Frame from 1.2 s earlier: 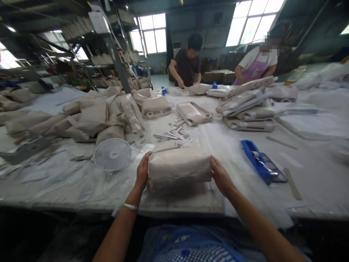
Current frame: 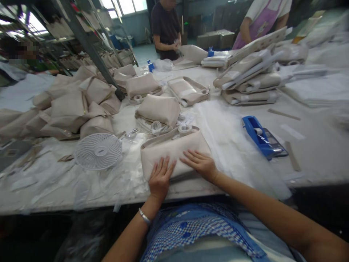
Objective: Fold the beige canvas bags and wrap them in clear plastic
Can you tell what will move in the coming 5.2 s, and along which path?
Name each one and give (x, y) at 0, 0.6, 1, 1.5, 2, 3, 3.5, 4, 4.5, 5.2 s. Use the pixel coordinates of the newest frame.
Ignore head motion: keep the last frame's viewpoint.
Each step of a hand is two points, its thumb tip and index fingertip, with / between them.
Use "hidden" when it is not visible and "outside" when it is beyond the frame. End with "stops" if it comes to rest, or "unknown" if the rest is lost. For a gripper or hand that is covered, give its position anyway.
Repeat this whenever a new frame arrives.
beige canvas bag: (173, 154) (174, 156) (173, 155) (173, 156) (174, 154) (164, 146) (179, 160) (181, 159) (186, 161) (177, 163)
left hand: (163, 174)/(175, 162) (155, 177)/(170, 163) (161, 177)/(172, 167) (170, 178)/(173, 163) (172, 160)/(169, 149) (174, 196)/(178, 186) (174, 171)/(173, 159) (186, 181)/(186, 166) (190, 184)/(187, 167) (177, 180)/(182, 164)
right hand: (191, 163)/(181, 160) (207, 157)/(196, 156) (203, 166)/(194, 159) (174, 167)/(169, 152) (177, 168)/(172, 158) (186, 168)/(184, 151) (179, 187)/(173, 173) (222, 202)/(216, 194) (277, 245)/(271, 242) (294, 243)/(287, 218)

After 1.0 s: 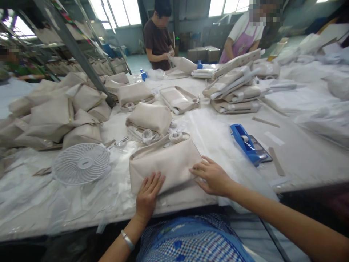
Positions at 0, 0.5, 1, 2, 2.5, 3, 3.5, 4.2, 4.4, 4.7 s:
beige canvas bag: (165, 164) (165, 165) (165, 163) (153, 156) (170, 168) (172, 168) (177, 169) (169, 173) stops
white foam roll: hidden hidden hidden hidden hidden hidden hidden (267, 214) (197, 239) (165, 205)
left hand: (152, 188)/(164, 177) (161, 189)/(164, 173) (163, 169)/(161, 158) (164, 210)/(168, 200) (166, 181)/(164, 169) (178, 191)/(177, 175) (182, 194)/(179, 176) (169, 191)/(174, 173) (168, 191)/(174, 172) (176, 199)/(173, 172)
right hand: (194, 174)/(185, 167) (166, 177)/(160, 161) (169, 178)/(163, 167) (177, 179)/(174, 160) (171, 198)/(164, 184) (215, 212)/(209, 203) (271, 252)/(264, 250) (284, 251)/(275, 225) (220, 232)/(210, 223) (180, 197)/(176, 192)

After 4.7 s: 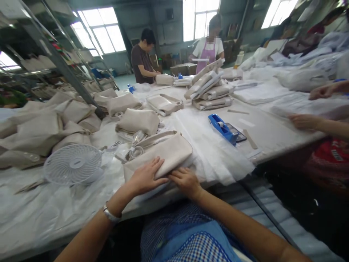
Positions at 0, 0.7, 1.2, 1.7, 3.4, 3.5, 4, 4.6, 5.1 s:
beige canvas bag: (158, 159) (157, 163) (148, 160) (142, 153) (151, 155) (152, 158) (154, 161) (155, 164) (155, 165)
beige canvas bag: (180, 179) (180, 179) (175, 160) (161, 158) (170, 168) (172, 170) hidden hidden hidden
white foam roll: (158, 188) (170, 166) (178, 152) (160, 149) (175, 157) (178, 160) hidden hidden hidden
clear plastic strip: hidden hidden hidden (205, 159) hidden (185, 174) (185, 174) (157, 132) (162, 138)
left hand: (167, 180)/(163, 160) (158, 181)/(168, 166) (157, 177)/(153, 164) (146, 172)/(139, 159) (152, 174)/(154, 161) (152, 176)/(157, 164) (168, 176)/(178, 165) (173, 176)/(177, 165) (166, 177)/(177, 165)
right hand: (171, 179)/(167, 176) (183, 181)/(177, 177) (168, 178)/(169, 175) (200, 150)/(197, 150) unknown

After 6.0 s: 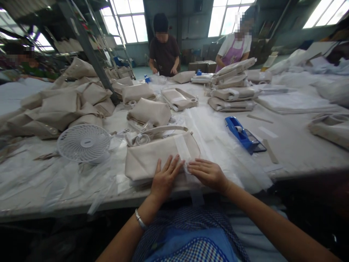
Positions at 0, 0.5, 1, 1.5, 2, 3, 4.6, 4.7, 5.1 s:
clear plastic strip: (188, 167) (187, 160) (188, 156) (190, 162) (190, 158) (193, 164) (186, 144) stops
left hand: (171, 172)/(184, 161) (175, 173)/(185, 164) (179, 175)/(188, 166) (178, 175)/(188, 167) (186, 172)/(188, 164) (185, 168)/(189, 165) (177, 169)/(186, 159) stops
right hand: (195, 173)/(187, 172) (193, 171)/(189, 165) (191, 165)/(186, 162) (199, 203)/(192, 188) (190, 164)/(187, 162) (204, 198)/(193, 195) (248, 131)/(248, 137) unknown

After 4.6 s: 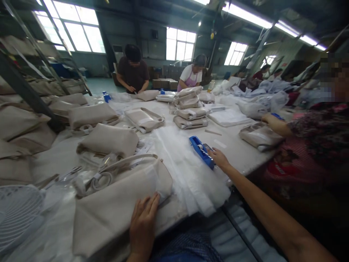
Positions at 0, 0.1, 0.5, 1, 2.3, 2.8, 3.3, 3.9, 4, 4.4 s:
beige canvas bag: (120, 204) (121, 201) (121, 198) (121, 197) (124, 201) (120, 204) (121, 204) (123, 202) (125, 201) (127, 198)

